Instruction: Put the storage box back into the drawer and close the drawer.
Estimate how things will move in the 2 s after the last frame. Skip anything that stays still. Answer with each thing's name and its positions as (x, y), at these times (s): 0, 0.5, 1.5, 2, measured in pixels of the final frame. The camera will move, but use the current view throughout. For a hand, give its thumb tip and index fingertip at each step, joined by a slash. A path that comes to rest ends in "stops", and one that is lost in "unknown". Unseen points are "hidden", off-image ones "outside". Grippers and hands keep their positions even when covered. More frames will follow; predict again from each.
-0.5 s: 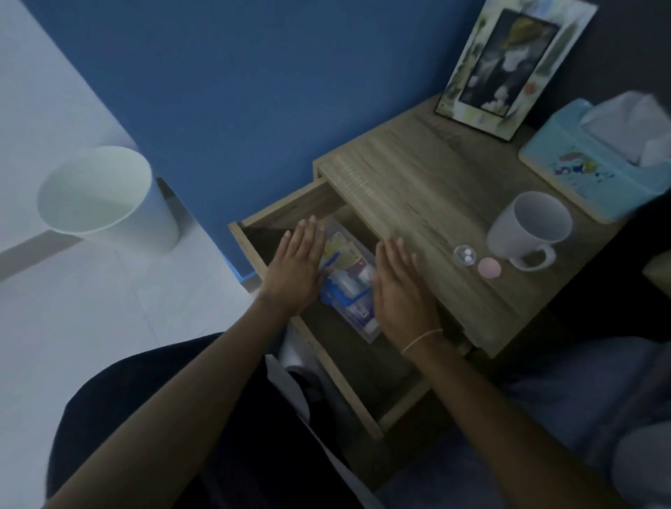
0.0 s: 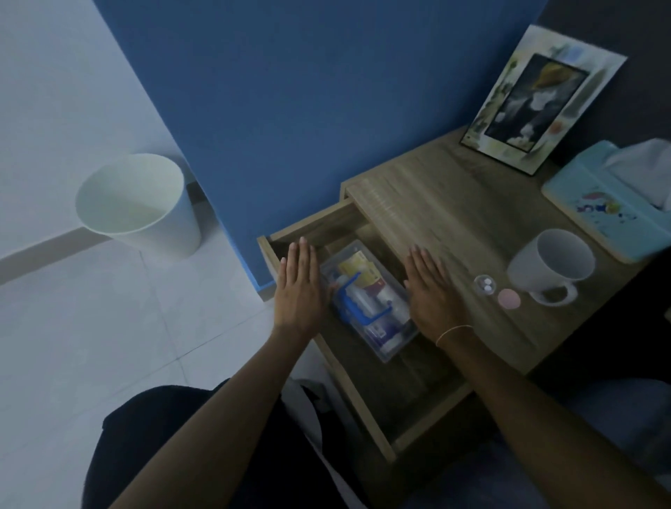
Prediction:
wooden nightstand drawer: (359, 332) (359, 331) (401, 301) (401, 291)
left hand: (335, 278)/(307, 244) (326, 287)/(282, 263) (390, 279)/(355, 233) (386, 268)/(362, 221)
right hand: (407, 285)/(409, 253) (404, 284)/(411, 252) (422, 293)/(428, 262) (425, 291)/(428, 262)

